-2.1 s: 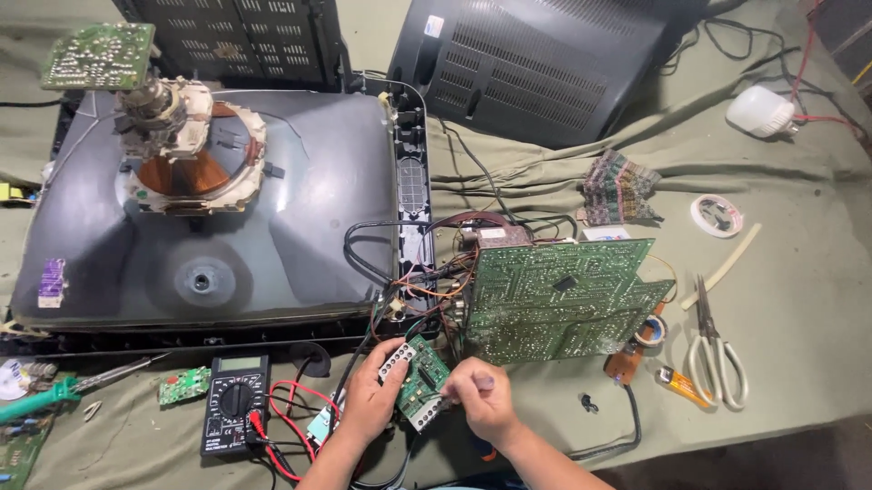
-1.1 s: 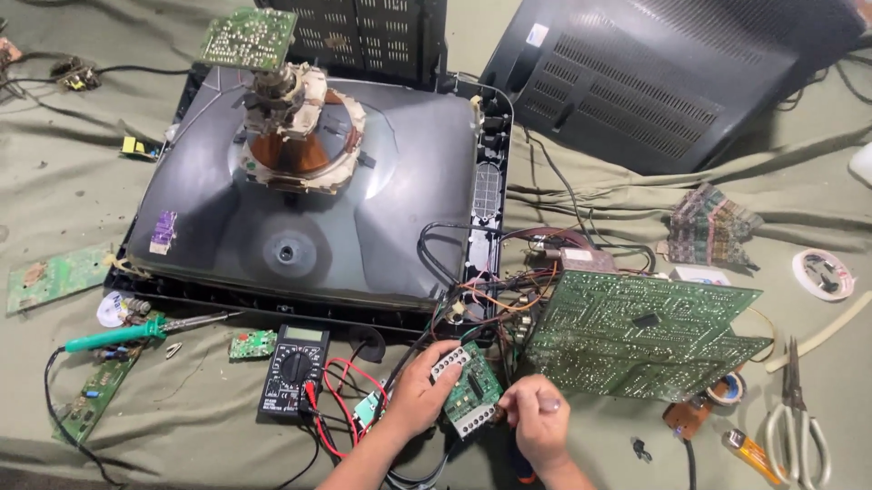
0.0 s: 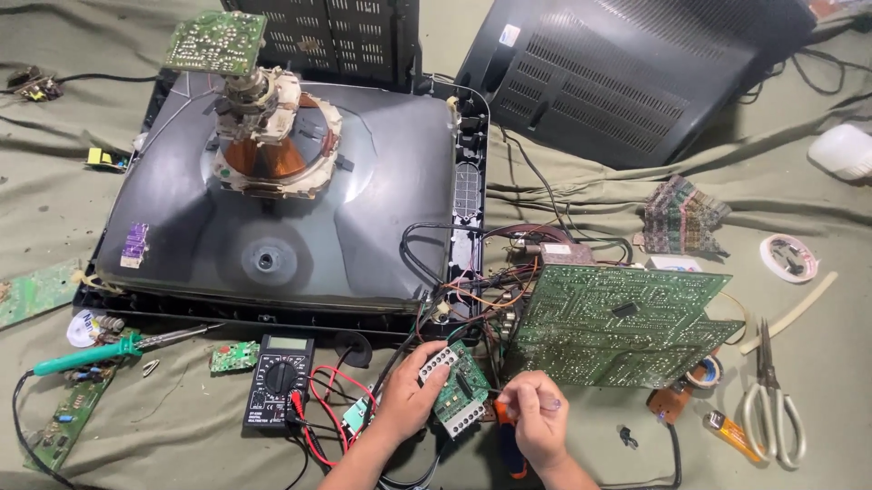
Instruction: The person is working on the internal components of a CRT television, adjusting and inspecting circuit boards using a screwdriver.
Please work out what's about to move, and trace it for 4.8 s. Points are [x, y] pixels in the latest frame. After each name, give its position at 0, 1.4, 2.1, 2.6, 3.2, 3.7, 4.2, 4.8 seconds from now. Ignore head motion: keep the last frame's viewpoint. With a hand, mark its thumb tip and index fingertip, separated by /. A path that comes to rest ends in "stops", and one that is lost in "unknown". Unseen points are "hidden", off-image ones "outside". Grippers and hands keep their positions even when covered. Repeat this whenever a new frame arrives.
small screwdriver with clear and red handle: [534, 404] [501, 408] [518, 408] [515, 411] [517, 412] [533, 425] [533, 407] [515, 395]
left hand: [445, 366]/[448, 345] [444, 368]/[446, 346] [446, 370]/[447, 347] [438, 381]/[448, 351] [444, 381]/[449, 355] [450, 382]/[453, 356] [459, 384]/[449, 357] [458, 383]/[448, 356]
right hand: [524, 384]/[509, 395] [528, 416]/[485, 404] [555, 397]/[503, 415] [524, 388]/[493, 414] [547, 390]/[512, 410] [574, 410]/[529, 413] [553, 403]/[542, 407] [510, 394]/[515, 397]

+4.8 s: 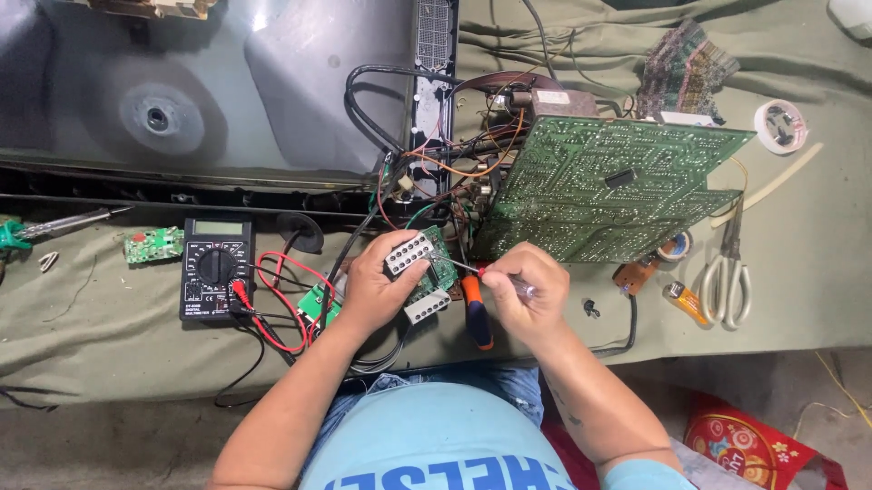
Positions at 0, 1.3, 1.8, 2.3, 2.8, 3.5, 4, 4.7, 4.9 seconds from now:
small green circuit board with white terminal blocks: [422, 275] [421, 275] [422, 274] [401, 257] [412, 244] [429, 250] stops
small screwdriver with clear and red handle: [488, 274] [452, 253] [501, 255] [518, 295] [490, 315] [502, 301] [496, 307] [494, 307] [501, 302]
left hand: [424, 263]/[412, 235] [419, 258]/[411, 233] [420, 266]/[410, 236] [410, 272]/[374, 249] [431, 279]/[407, 258] [444, 282]/[425, 247] [442, 284]/[424, 248] [440, 282]/[433, 250] [440, 282]/[435, 251]
right hand: [483, 272]/[487, 276] [441, 263]/[445, 256] [495, 252]/[505, 253] [550, 283]/[542, 298] [489, 332]/[484, 317] [502, 306]/[493, 302] [490, 309]/[480, 306] [489, 308]/[479, 305] [501, 306]/[487, 303]

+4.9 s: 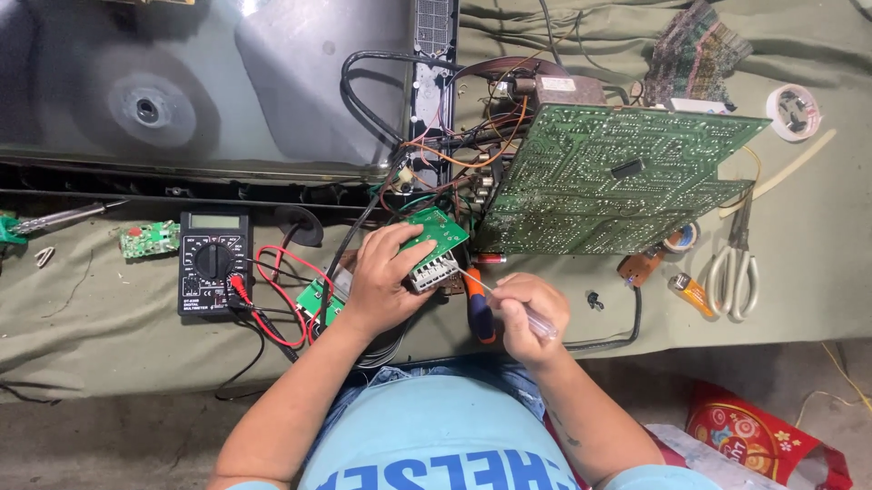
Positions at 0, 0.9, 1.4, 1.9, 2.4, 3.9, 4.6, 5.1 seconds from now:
small screwdriver with clear and red handle: [504, 298] [502, 298] [500, 305] [496, 304] [499, 302] [490, 309] [505, 300] [542, 299]
right hand: [504, 302]/[490, 299] [504, 299]/[489, 298] [503, 308]/[486, 305] [499, 304]/[483, 302] [499, 301]/[483, 299] [491, 304]/[474, 309] [510, 297]/[492, 301] [547, 306]/[528, 304]

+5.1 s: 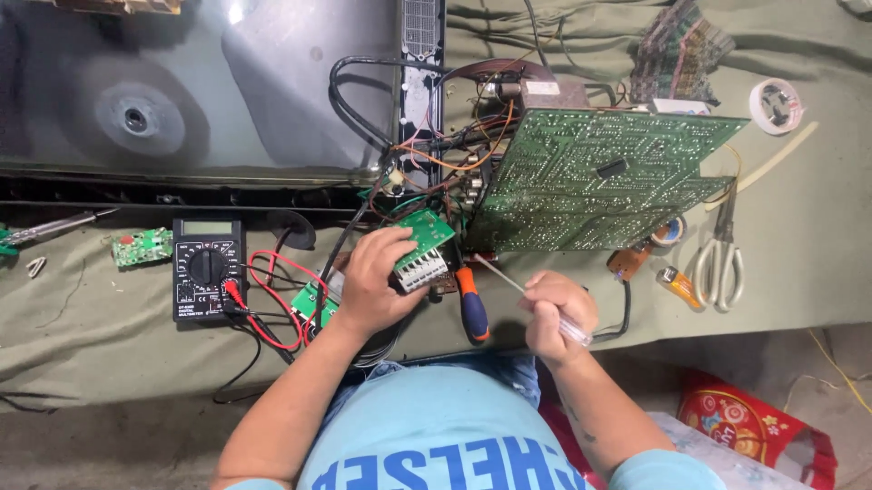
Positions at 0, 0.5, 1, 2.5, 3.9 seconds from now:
small green circuit board with white terminal blocks: [421, 246] [394, 243] [399, 250] [412, 265] [476, 302]
small screwdriver with clear and red handle: [533, 297] [479, 279] [458, 300] [452, 289] hidden
large screwdriver with orange and blue handle: [466, 287] [466, 287] [466, 287] [483, 309] [625, 304]
left hand: [435, 274]/[416, 245] [406, 264]/[371, 229] [393, 266]/[366, 232] [411, 265]/[392, 234] [467, 310]/[463, 269]
right hand: [537, 303]/[520, 301] [462, 290]/[464, 270] [443, 315]/[446, 305] [486, 349]/[482, 308] [685, 301]/[666, 284]

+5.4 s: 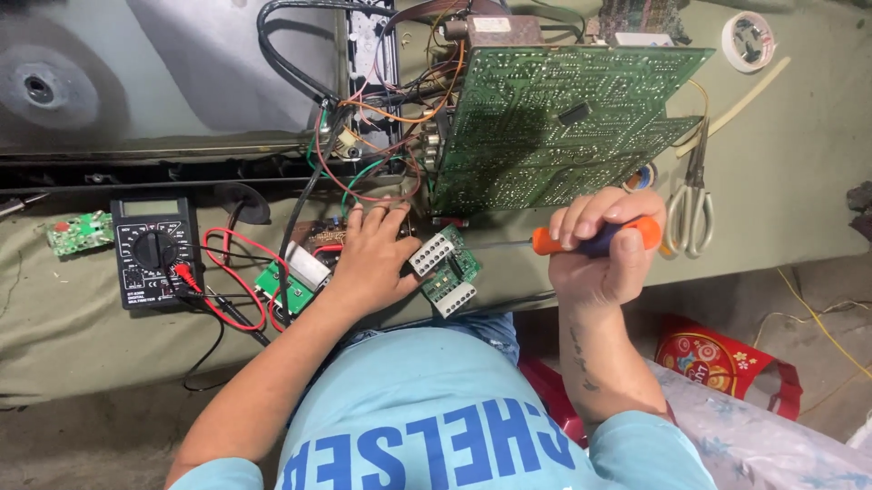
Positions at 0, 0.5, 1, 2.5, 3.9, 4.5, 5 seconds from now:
large screwdriver with orange and blue handle: [561, 240] [551, 239] [560, 241] [526, 246] [506, 251] [501, 246] [521, 265]
left hand: [421, 276]/[412, 246] [392, 273]/[395, 242] [390, 250]/[387, 233] [433, 252]/[419, 236] stops
right hand: [631, 232]/[618, 221] [612, 237]/[603, 226] [625, 242]/[619, 232] [631, 259]/[558, 236] [544, 250]/[497, 246] [555, 232]/[516, 261] [526, 303]/[507, 300]

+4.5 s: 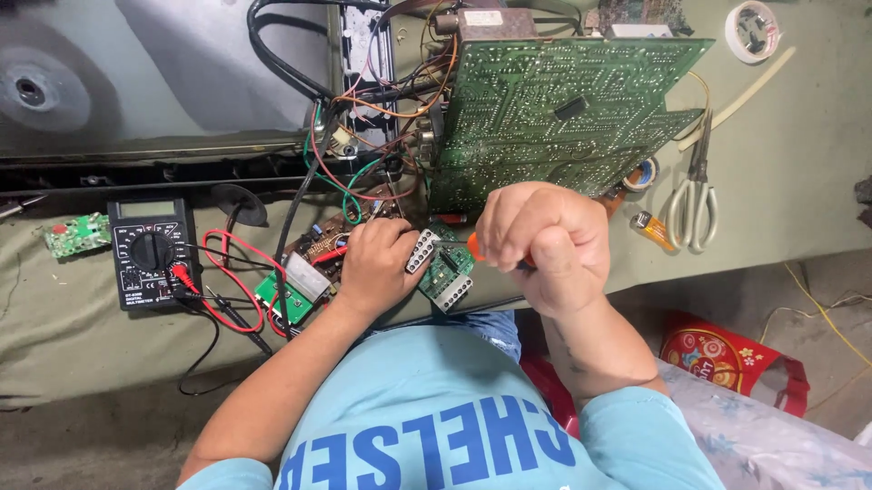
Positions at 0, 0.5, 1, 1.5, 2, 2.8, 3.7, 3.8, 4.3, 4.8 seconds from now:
large screwdriver with orange and blue handle: [490, 249] [510, 268] [505, 276] [498, 272] [501, 257] [499, 246] [479, 259] [479, 255] [504, 252] [504, 250]
left hand: [430, 253]/[416, 236] [434, 253]/[418, 237] [452, 258]/[448, 229] [448, 246]/[452, 240] stops
right hand: [544, 235]/[507, 264] [514, 308]/[498, 304] [508, 320]/[494, 279] [559, 341]/[539, 245] [500, 294]/[556, 228] [501, 260]/[537, 218] [489, 289]/[508, 233] [509, 274]/[493, 229] [509, 265]/[531, 226] [555, 266]/[516, 210]

